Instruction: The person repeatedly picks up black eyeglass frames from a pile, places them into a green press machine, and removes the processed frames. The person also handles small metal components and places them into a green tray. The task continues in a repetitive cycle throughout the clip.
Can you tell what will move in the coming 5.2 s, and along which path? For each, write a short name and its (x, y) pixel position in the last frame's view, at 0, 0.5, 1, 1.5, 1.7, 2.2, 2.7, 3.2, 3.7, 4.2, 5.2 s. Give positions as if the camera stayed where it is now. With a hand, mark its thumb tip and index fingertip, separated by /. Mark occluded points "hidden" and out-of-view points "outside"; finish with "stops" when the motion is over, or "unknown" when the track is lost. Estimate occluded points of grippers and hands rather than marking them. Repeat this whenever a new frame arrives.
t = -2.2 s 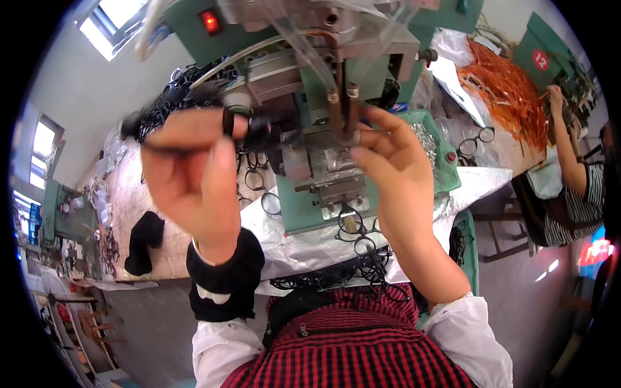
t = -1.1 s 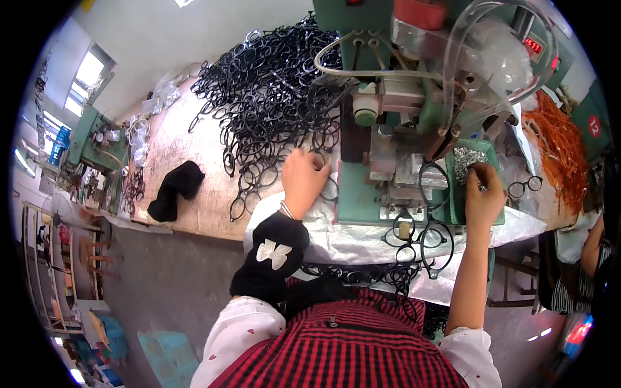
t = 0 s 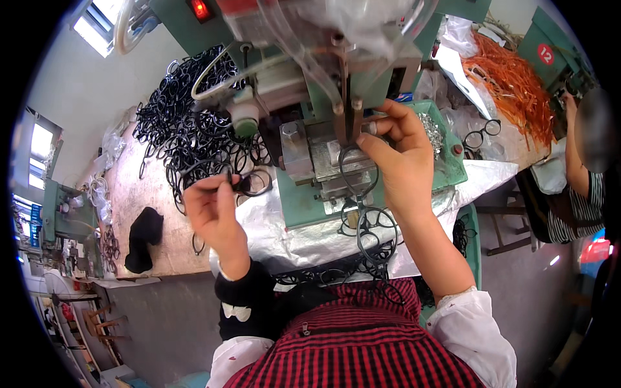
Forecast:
black eyeglass frame: (229, 180) (356, 197) (369, 199) (369, 199) (369, 199) (369, 199) (369, 199) hidden hidden hidden hidden
black eyeglass frame: hidden hidden hidden hidden hidden hidden (186, 163) (364, 200) (369, 200) stops
left hand: (222, 185)/(217, 182) (341, 232)/(340, 232) (360, 246)/(378, 234) (369, 337)/(400, 321) (302, 319)/(325, 302) (234, 185)/(242, 173) (184, 157)/(194, 152) (357, 187)/(373, 205) (352, 218)/(369, 231) (206, 127)/(169, 118) (217, 171)/(215, 165)
right hand: (360, 141)/(370, 109) (389, 146)/(393, 106) (428, 174)/(433, 168) (424, 162)/(427, 156) (431, 164)/(434, 156) (406, 155)/(408, 138) (351, 139)/(362, 102) (433, 124)/(438, 99) (419, 143)/(423, 137) (428, 140)/(429, 134) (365, 137)/(378, 104)

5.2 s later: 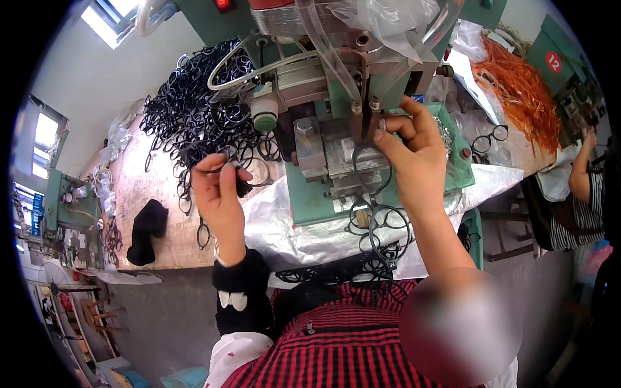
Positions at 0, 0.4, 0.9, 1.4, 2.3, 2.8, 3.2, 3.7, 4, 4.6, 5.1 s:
black eyeglass frame: (231, 171) (292, 174) (382, 195) (383, 198) (383, 198) hidden hidden hidden hidden hidden hidden
black eyeglass frame: hidden hidden hidden hidden (222, 183) (236, 92) (379, 197) (385, 198) stops
left hand: (226, 166)/(224, 159) (295, 175)/(313, 144) (374, 178)/(391, 197) (303, 154)/(255, 122) (205, 155)/(213, 159) (220, 99)/(203, 80) (371, 217)/(370, 220) (350, 228)/(348, 220) (250, 158)/(240, 144) (239, 191)/(234, 191) (241, 156)/(232, 163)
right hand: (377, 136)/(390, 104) (382, 158)/(387, 105) (441, 166)/(447, 151) (423, 134)/(426, 128) (404, 145)/(411, 133) (365, 137)/(383, 103) (431, 135)/(433, 117) (427, 139)/(431, 135) (436, 134)/(434, 128) (449, 164)/(449, 154) (380, 135)/(393, 102)

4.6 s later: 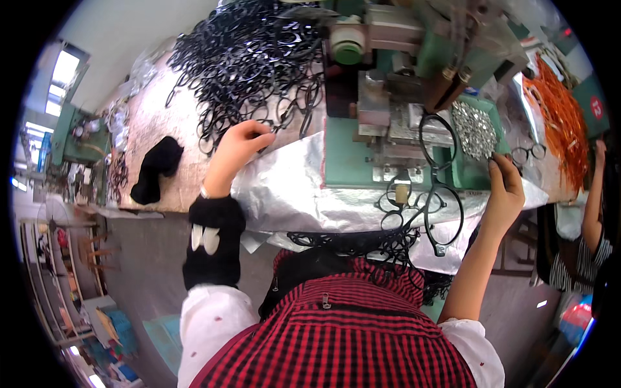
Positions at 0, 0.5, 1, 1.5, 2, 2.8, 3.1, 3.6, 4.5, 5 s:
black eyeglass frame: hidden hidden hidden outside (395, 261) (438, 178) (438, 178) (438, 178) hidden hidden
black eyeglass frame: hidden hidden hidden outside (327, 79) (404, 182) (404, 190) (430, 193) (385, 246) (449, 178)
left hand: (270, 137)/(263, 136) (279, 101)/(267, 107) (235, 92)/(235, 90) (325, 28)/outside (383, 279)/(391, 298) (412, 186)/(408, 163) (404, 201)/(392, 194) (426, 223)/(430, 207) (403, 247)/(429, 235) (422, 203)/(464, 191)
right hand: (492, 164)/(495, 155) (445, 112)/(463, 84) (441, 107)/(455, 75) (435, 111)/(452, 83) (485, 169)/(494, 158) (480, 136)/(482, 130) (482, 144)/(484, 137) (484, 168)/(488, 161) (446, 124)/(459, 82) (482, 166)/(490, 154)

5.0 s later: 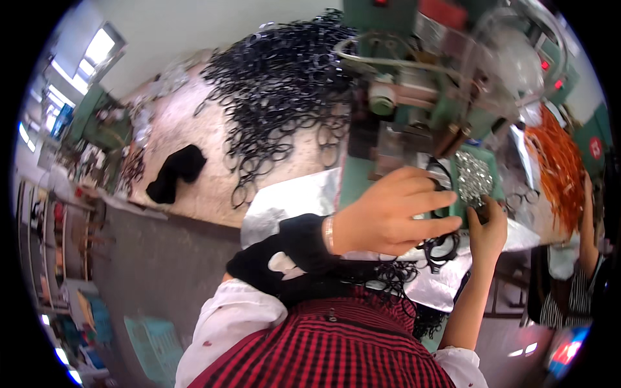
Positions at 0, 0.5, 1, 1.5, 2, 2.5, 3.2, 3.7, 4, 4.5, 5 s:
black eyeglass frame: hidden hidden hidden (284, 155) (379, 87) (434, 212) (435, 213) (435, 213) (435, 213) hidden hidden
black eyeglass frame: hidden hidden hidden hidden hidden hidden hidden hidden hidden (355, 95) (430, 212)
left hand: (419, 234)/(453, 223) (326, 137)/(326, 132) (247, 157)/(246, 154) (295, 148)/(294, 145) (375, 103)/(374, 85) (419, 227)/(426, 227) (281, 297)/(281, 287) (279, 260)/(279, 255) (287, 159)/(289, 147) (342, 115)/(338, 88) (412, 216)/(416, 218)
right hand: (475, 208)/(483, 197) (481, 183)/(481, 175) (490, 233)/(493, 223) (439, 159)/(452, 136) (441, 167)/(456, 132) (471, 184)/(475, 181) (486, 178)/(480, 170) (491, 215)/(489, 206) (459, 171)/(461, 161) (433, 161)/(442, 143) (470, 179)/(486, 146)

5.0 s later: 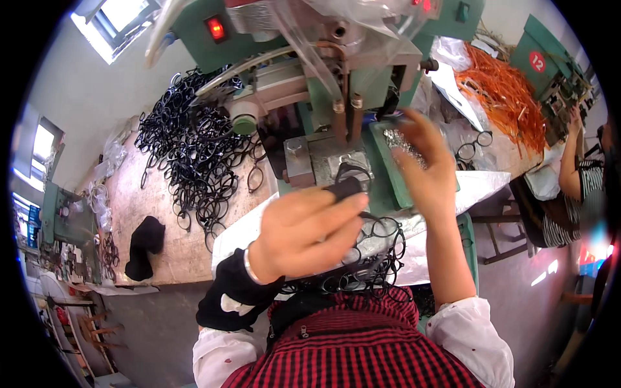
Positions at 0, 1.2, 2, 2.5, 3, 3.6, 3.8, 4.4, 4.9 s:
black eyeglass frame: hidden (208, 111) (243, 187) (333, 225) (369, 208) (368, 210) (368, 210) (368, 210) hidden
black eyeglass frame: hidden hidden hidden hidden hidden hidden hidden (232, 183) (248, 155)
left hand: (343, 224)/(343, 226) (214, 132)/(212, 128) (237, 180)/(249, 175) (321, 197)/(348, 197) (361, 201)/(385, 212) (205, 183)/(204, 187) (209, 157)/(215, 153) (228, 169)/(232, 168) (244, 164)/(239, 143)
right hand: (405, 157)/(411, 117) (417, 148)/(418, 145) (366, 153)/(381, 119) (390, 163)/(393, 121) (421, 167)/(426, 159) (419, 154)/(420, 150) (418, 152)/(419, 146) (368, 152)/(376, 126) (365, 169)/(372, 123)

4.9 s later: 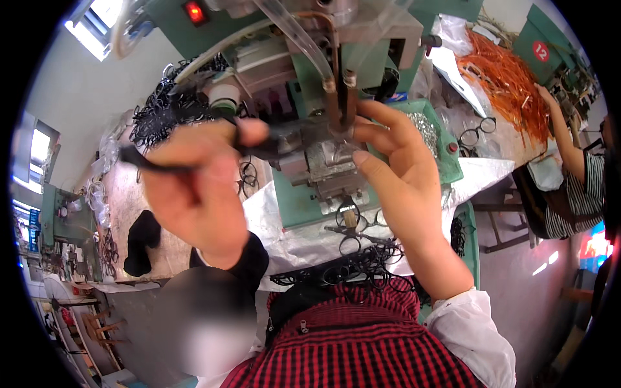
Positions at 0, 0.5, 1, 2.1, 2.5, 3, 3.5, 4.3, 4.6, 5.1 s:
black eyeglass frame: (223, 147) (363, 201) (360, 201) (360, 201) hidden hidden hidden hidden hidden hidden
black eyeglass frame: hidden hidden hidden (198, 175) (198, 112) (362, 196) (361, 199) (361, 199) (361, 199) hidden
black eyeglass frame: hidden hidden hidden hidden hidden hidden hidden (195, 136) (238, 185) (279, 190)
left hand: (220, 157)/(215, 135) (362, 217)/(359, 212) (140, 247)/(135, 235) (207, 169)/(205, 168) (212, 127)/(223, 99) (350, 185)/(373, 197) (247, 246)/(249, 238) (202, 143)/(204, 145) (230, 177)/(229, 176) (269, 191)/(263, 180)
right hand: (356, 156)/(362, 106) (418, 169)/(424, 152) (417, 135)/(416, 128) (354, 137)/(364, 107) (353, 148)/(362, 103) (428, 162)/(431, 151) (427, 154)/(427, 149) (405, 161)/(404, 146) (355, 137)/(365, 107) (367, 152)/(369, 105)

